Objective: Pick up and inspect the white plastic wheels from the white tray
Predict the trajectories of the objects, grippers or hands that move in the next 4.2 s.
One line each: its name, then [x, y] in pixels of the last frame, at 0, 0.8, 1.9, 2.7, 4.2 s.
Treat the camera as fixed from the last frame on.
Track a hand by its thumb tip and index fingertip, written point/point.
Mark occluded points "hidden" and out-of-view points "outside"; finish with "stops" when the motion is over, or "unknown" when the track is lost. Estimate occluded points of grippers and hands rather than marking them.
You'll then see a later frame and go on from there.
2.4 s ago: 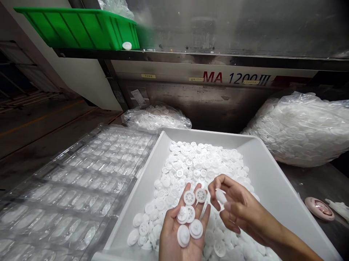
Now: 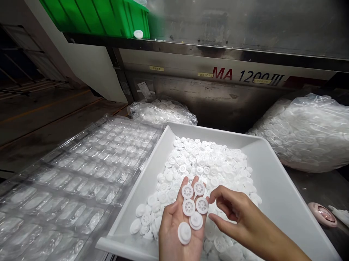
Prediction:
handful of white plastic wheels: [193, 209] [199, 213] [195, 211] [189, 208] [195, 207]
left hand: [179, 199]/[186, 179] [182, 198]/[195, 179] [182, 199]/[190, 179] [178, 201]/[177, 183] [183, 199]/[187, 180]
right hand: [215, 216]/[212, 210] [211, 222]/[201, 219] [203, 227]/[201, 227] [201, 218]/[210, 230] [201, 229]/[190, 226]

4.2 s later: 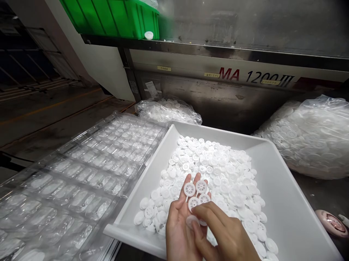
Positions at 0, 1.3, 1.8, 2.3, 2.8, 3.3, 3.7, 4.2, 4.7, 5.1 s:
handful of white plastic wheels: [196, 202] [195, 206] [194, 204] [193, 203] [194, 203] [195, 204] [197, 203] [204, 201] [213, 200] [226, 222]
white plastic wheel: hidden hidden hidden [240, 182] [227, 203] [268, 168] [306, 137] outside hidden hidden

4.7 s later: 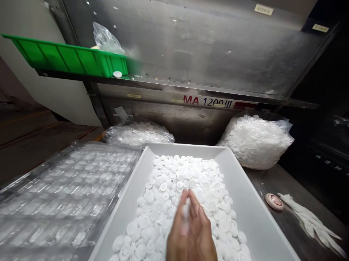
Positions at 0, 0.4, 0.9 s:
handful of white plastic wheels: [187, 212] [199, 228] [197, 238]
left hand: [185, 217]/[185, 194] [186, 227]/[178, 198] [185, 220]/[169, 198]
right hand: [205, 213]/[195, 195] [213, 207]/[202, 192] [210, 212]/[198, 202]

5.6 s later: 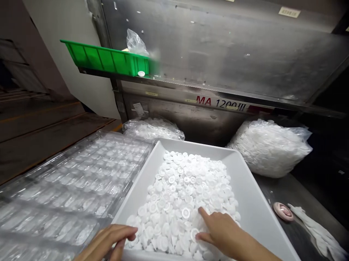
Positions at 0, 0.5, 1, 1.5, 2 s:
white plastic wheel: hidden hidden [193, 207] [182, 206] [180, 206]
right hand: [199, 235]/[200, 217] [193, 240]/[197, 234] [192, 213]/[197, 223] [186, 235]/[187, 210] [199, 220]/[192, 210]

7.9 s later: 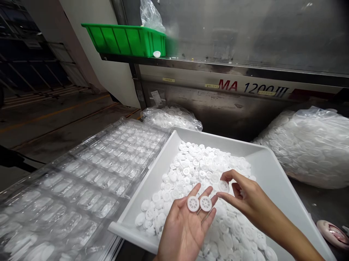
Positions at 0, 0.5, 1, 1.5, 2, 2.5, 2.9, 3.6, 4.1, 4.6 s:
white plastic wheel: [193, 204] [195, 205] [199, 208] [199, 209] [199, 209] [198, 208] [198, 208] [197, 207] [196, 207] [194, 206]
white plastic wheel: [206, 204] [208, 206] [212, 211] [212, 212] [212, 211] [211, 210] [211, 211] [209, 209] [208, 208] [207, 206]
white plastic wheel: [224, 187] [217, 190] [207, 197] [207, 197] [206, 197] [205, 195] [205, 196] [204, 195] [203, 193] [201, 192]
white plastic wheel: hidden hidden hidden hidden hidden [220, 198] [218, 199] [216, 199] [215, 198] [214, 196]
left hand: [187, 194]/[199, 185] [189, 196]/[202, 186] [193, 194]/[208, 181] [193, 195]/[213, 186] [194, 196]/[213, 187] [191, 195]/[207, 186] [191, 195]/[207, 186] [191, 194]/[206, 184] [190, 195]/[204, 184] [187, 194]/[200, 185]
right hand: [221, 192]/[223, 188] [215, 196]/[214, 189] [209, 207]/[205, 196] [210, 203]/[205, 199] [216, 205]/[210, 189] [222, 206]/[216, 197] [215, 202]/[213, 192] [219, 205]/[214, 194] [220, 207]/[214, 187] [228, 206]/[218, 180]

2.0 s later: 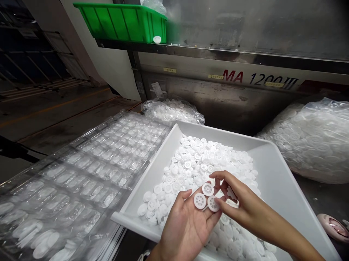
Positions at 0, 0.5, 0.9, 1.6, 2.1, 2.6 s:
white plastic wheel: [208, 189] [206, 188] [207, 188] [206, 188] [204, 186] [203, 185]
white plastic wheel: hidden [222, 190] [220, 192] [218, 191] [217, 190] [215, 189]
left hand: [195, 188]/[214, 180] [192, 188]/[209, 179] [193, 187]/[208, 179] [193, 186]/[207, 177] [192, 187]/[206, 177] [188, 187]/[201, 178]
right hand: [218, 197]/[212, 182] [224, 199]/[218, 190] [217, 195]/[214, 185] [221, 197]/[216, 187] [221, 200]/[216, 180] [229, 199]/[220, 173]

